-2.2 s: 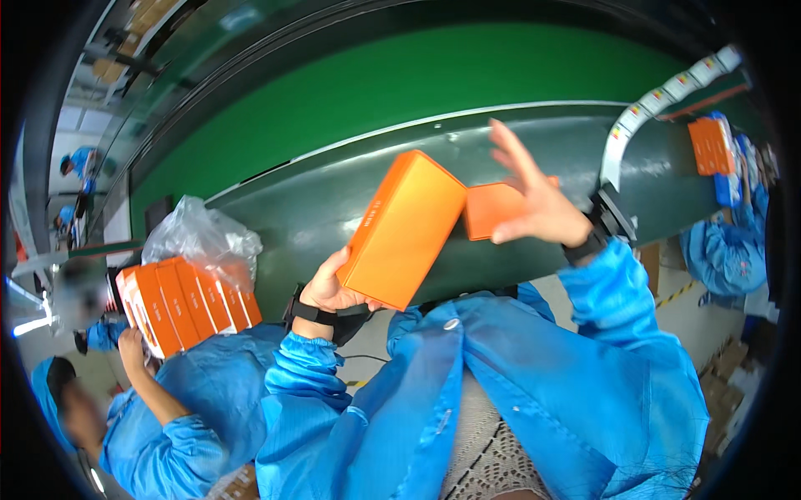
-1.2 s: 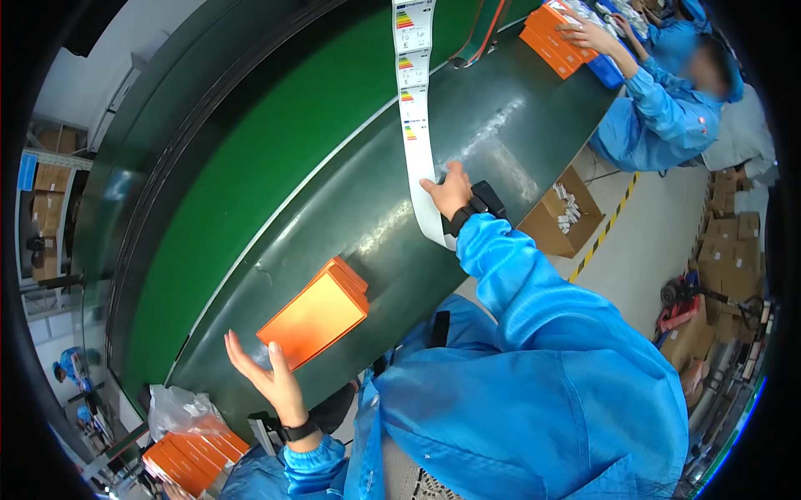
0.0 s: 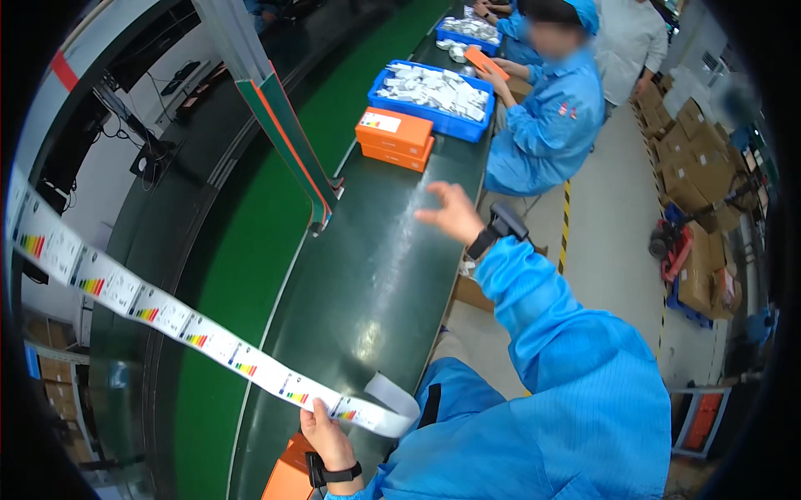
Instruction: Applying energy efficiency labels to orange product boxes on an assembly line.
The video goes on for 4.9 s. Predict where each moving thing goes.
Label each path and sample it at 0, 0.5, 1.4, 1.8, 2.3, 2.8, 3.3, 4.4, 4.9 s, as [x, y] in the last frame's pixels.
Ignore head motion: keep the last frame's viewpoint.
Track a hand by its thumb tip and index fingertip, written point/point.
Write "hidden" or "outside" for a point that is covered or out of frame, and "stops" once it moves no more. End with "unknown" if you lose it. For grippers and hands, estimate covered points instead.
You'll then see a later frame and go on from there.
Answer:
strip of energy labels: [257, 367] [266, 347] [262, 329] [230, 287] [279, 285] [269, 315] [250, 449] stops
energy efficiency label: hidden hidden hidden hidden [388, 303] [377, 306] [368, 420] [291, 496] outside
left hand: [314, 400]/[317, 395] [328, 370]/[331, 366] [339, 329]/[335, 323] [346, 306]/[343, 297] [346, 305]/[348, 295] [322, 326]/[323, 317] [361, 426]/[348, 424] outside outside/[254, 498]
right hand: [417, 217]/[429, 191] [403, 157]/[406, 115] [402, 183]/[397, 161] [381, 296]/[360, 282] [387, 294]/[369, 287] [400, 296]/[395, 289] [354, 412]/[291, 413] [298, 497]/[294, 486] [278, 497]/[281, 491]

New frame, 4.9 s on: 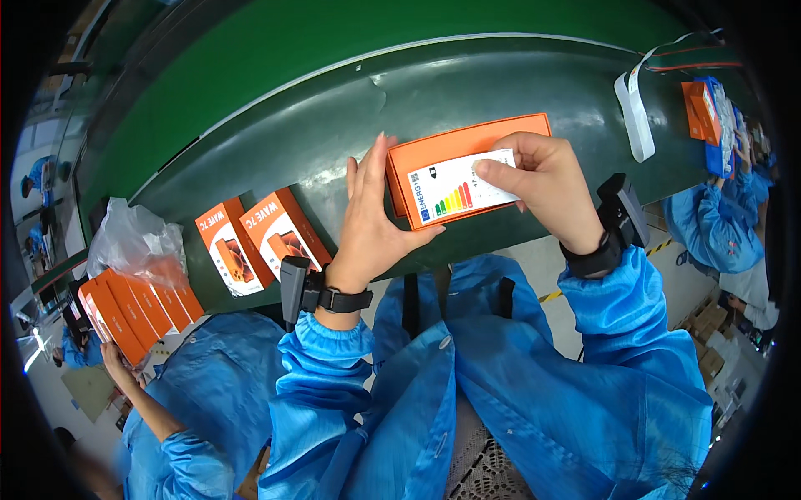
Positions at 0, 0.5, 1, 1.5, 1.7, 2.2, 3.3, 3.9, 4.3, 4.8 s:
energy efficiency label: [463, 186] [458, 187] [458, 187] [456, 186] [456, 187] [455, 187] [451, 186] [444, 187] [437, 187] [428, 184]
left hand: [433, 229]/[381, 131] [437, 231]/[384, 133] [446, 243]/[378, 138] [424, 202]/[376, 135] unknown
right hand: [483, 166]/[484, 163] [469, 169]/[471, 162] [469, 169]/[469, 161] [470, 168]/[470, 161] [469, 167]/[469, 159] [468, 167]/[468, 160] [466, 167]/[468, 159] [465, 169]/[472, 153] [486, 168]/[506, 131] [438, 252]/[459, 172]

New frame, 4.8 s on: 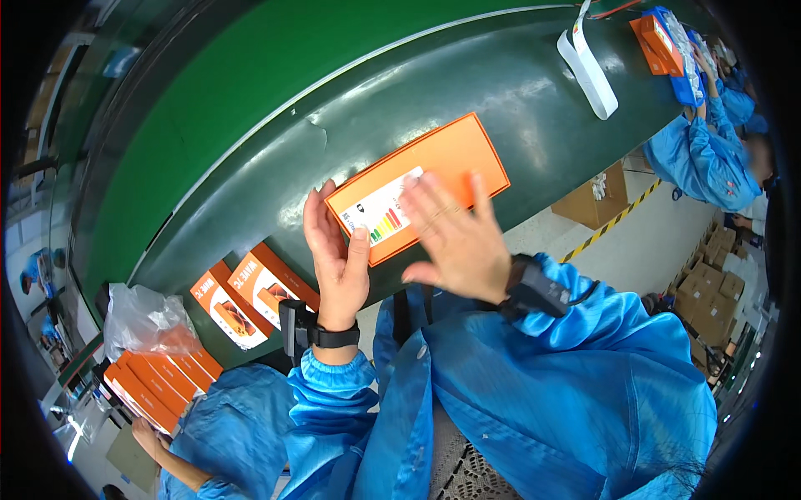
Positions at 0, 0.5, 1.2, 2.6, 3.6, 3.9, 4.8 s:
orange product box: [418, 187] [417, 186] [409, 187] [631, 87] stops
orange product box: [366, 216] [366, 216] [366, 216] [366, 216] [366, 216] [366, 216] [414, 182]
strip of energy labels: [586, 65] [586, 65] [586, 65] [517, 15] [523, 68] stops
energy efficiency label: [386, 209] [396, 201] [390, 199] [635, 73] stops
energy efficiency label: hidden hidden hidden [589, 75] [687, 109] [581, 162] [425, 187]
left hand: [361, 226]/[316, 188] [351, 217]/[306, 187] [350, 174]/[294, 171] [581, 39]/[558, 29] [567, 57]/[517, 36] [559, 157]/[549, 149] [394, 241]/[320, 175]
right hand: [405, 277]/[405, 196] [471, 179]/[478, 121] [447, 228]/[411, 137] [580, 60]/[576, 21] [682, 89]/[700, 48] [571, 149]/[554, 73] [440, 170]/[446, 172]

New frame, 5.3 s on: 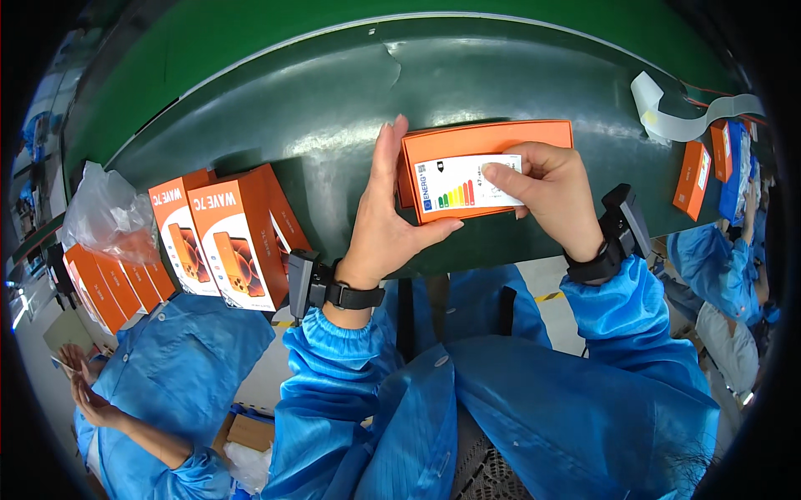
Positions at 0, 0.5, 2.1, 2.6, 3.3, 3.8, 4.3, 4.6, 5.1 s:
orange product box: [488, 169] hidden [486, 170] [486, 170] [486, 170] [484, 169] [488, 162] [480, 167] [472, 161]
energy efficiency label: [469, 182] [469, 180] [465, 179] [466, 178] [464, 178] [460, 177] [467, 166] [460, 174] [455, 176]
right hand: [489, 171]/[499, 178] [488, 170]/[497, 175] [486, 169]/[493, 170] [487, 169]/[490, 167] [485, 171]/[493, 172] [483, 169]/[488, 166] [414, 266]/[431, 188] [474, 235]/[512, 150] [506, 211]/[496, 135]

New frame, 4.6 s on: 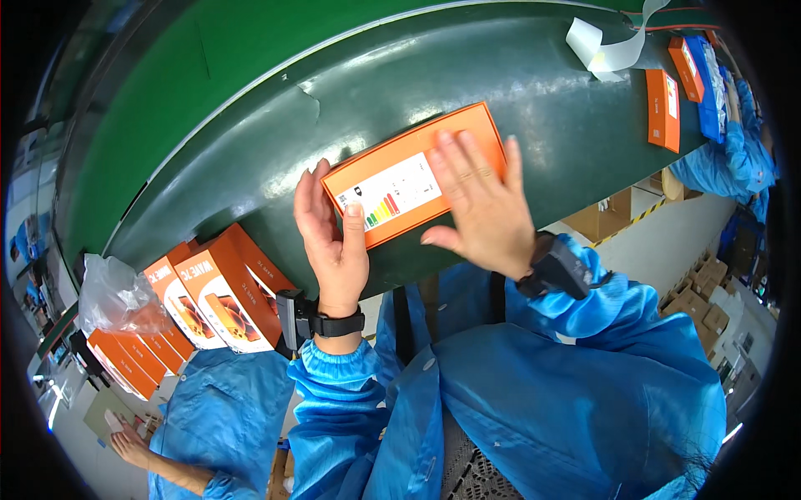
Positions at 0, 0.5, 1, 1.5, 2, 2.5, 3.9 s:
orange product box: [416, 175] [407, 172] [641, 91] [680, 101] [682, 111] stops
orange product box: hidden hidden [389, 176] [420, 164] [446, 157] stops
strip of energy labels: [616, 54] [616, 54] [616, 54] [616, 54] outside outside [612, 53]
energy efficiency label: [389, 191] [386, 194] [655, 92] [687, 95] stops
left hand: [353, 205]/[310, 170] [326, 187]/[309, 156] [379, 224]/[315, 162] [406, 220]/[372, 145] [656, 98]/[599, 14] [692, 89]/[682, 68] [522, 162]/[518, 161]
right hand: [428, 242]/[437, 151] [453, 209]/[412, 143] [635, 144]/[686, 128] [666, 105]/[703, 116] [641, 79]/[648, 37] [699, 113]/[704, 103] [580, 158]/[577, 150]

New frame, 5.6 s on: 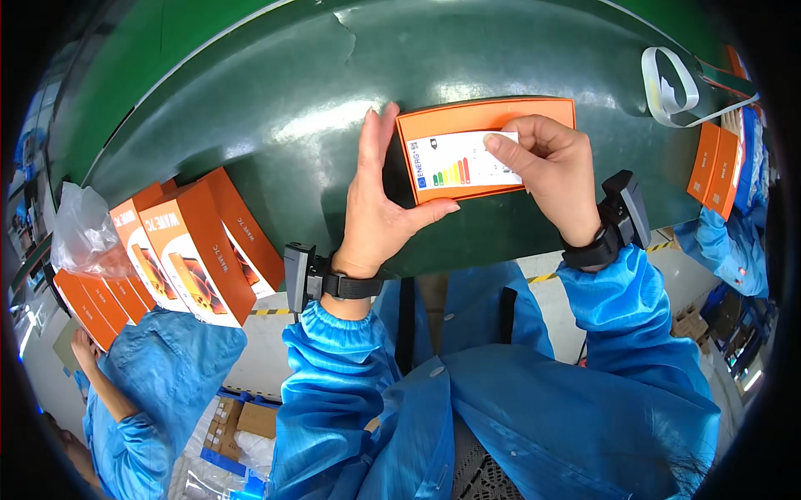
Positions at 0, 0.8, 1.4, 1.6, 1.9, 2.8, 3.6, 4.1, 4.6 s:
orange product box: [487, 149] [486, 149] [485, 148] [485, 146] [484, 149] [469, 145] [744, 182] [756, 207] [756, 207]
energy efficiency label: [464, 160] [464, 159] [466, 158] [466, 158] [463, 157] [468, 156] [754, 182] hidden hidden
left hand: [452, 210]/[368, 107] [450, 206]/[370, 108] [447, 206]/[368, 108] [442, 188]/[367, 107] [421, 153]/[372, 111] [389, 137]/[369, 114] [338, 144]/[309, 134] [284, 294]/[289, 288] [200, 314]/[208, 291]
right hand: [492, 142]/[499, 143] [491, 141]/[497, 141] [488, 143]/[494, 138] [487, 142]/[493, 137] [485, 146]/[499, 133] [499, 191]/[500, 96] [727, 186]/[746, 205] unknown

